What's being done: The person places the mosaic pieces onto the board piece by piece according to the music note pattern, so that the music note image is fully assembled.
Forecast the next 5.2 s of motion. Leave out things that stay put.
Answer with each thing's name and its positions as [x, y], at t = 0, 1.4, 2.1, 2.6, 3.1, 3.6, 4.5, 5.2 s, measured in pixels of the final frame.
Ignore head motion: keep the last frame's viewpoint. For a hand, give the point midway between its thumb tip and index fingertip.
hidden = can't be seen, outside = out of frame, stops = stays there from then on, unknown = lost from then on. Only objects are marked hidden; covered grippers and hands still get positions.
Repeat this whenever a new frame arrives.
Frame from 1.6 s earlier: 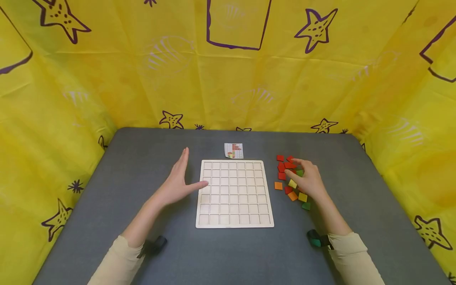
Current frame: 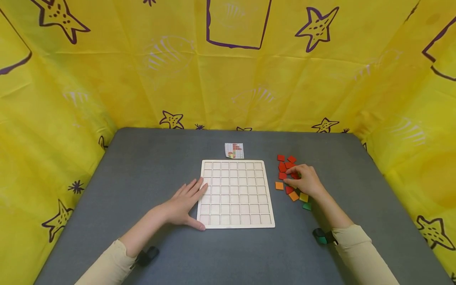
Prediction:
red square tile: [283, 176] [244, 168] [234, 165] stops
red triangle tile: hidden [294, 166] [294, 166] [294, 166] [294, 166] [294, 166] [294, 165] [284, 161]
right hand: [285, 178] [244, 172] [234, 167] [233, 165] [262, 160] [294, 165] [294, 168] [282, 163]

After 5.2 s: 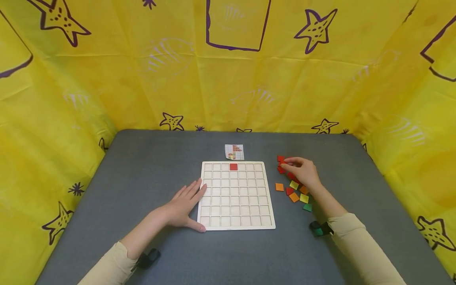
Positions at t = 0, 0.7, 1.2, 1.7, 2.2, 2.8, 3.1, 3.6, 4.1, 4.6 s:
red triangle tile: [284, 162] [247, 164] [242, 166] stops
red square tile: [288, 166] [288, 166] [288, 166] [288, 166] [288, 166] [288, 166] [288, 166] [287, 164] [285, 160] [264, 163]
right hand: [282, 164] [246, 166] [239, 169] [239, 168] [254, 162] [287, 165] [290, 166] [288, 167] [286, 163] [264, 166]

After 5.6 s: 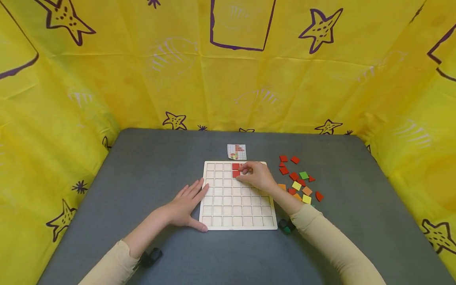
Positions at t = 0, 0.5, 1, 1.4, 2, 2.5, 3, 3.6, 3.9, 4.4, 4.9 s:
red square tile: [284, 170] [284, 170] [284, 170] [284, 170] [282, 169] [265, 167] [247, 174] stops
right hand: [236, 176] [240, 172] [277, 165] [286, 171] [284, 172] [266, 170] [247, 176] [245, 176] [245, 173] [276, 163] [295, 162]

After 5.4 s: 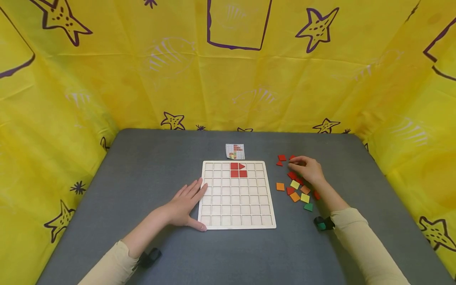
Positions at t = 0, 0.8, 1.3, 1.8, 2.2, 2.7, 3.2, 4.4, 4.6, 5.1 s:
red triangle tile: [279, 164] [279, 164] [277, 165] [276, 165] [272, 165] [256, 173] [251, 174] stops
right hand: [289, 164] [280, 165] [275, 166] [275, 167] [270, 168] [253, 174] [249, 175] [283, 157] stops

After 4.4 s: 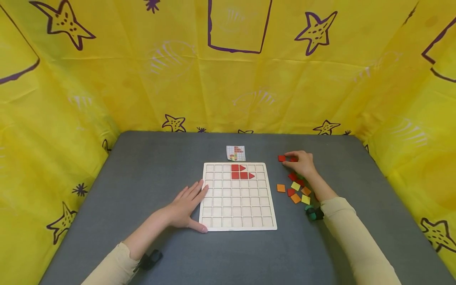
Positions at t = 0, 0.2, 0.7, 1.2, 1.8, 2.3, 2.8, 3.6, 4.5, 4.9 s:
red square tile: [281, 158] [281, 158] [280, 159] [268, 164] [245, 180] [236, 183] stops
right hand: [283, 159] [283, 160] [282, 161] [269, 167] [246, 182] [236, 186] [235, 186] [269, 169] [296, 163] [296, 163]

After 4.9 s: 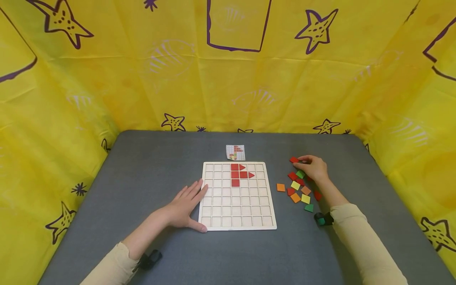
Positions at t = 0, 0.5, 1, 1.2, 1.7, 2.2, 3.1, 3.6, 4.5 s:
red square tile: [294, 160] [286, 160] [269, 167] [262, 172] [248, 182] stops
right hand: [296, 162] [287, 163] [270, 171] [262, 175] [248, 184] [244, 185] [269, 177] [290, 176] [291, 176]

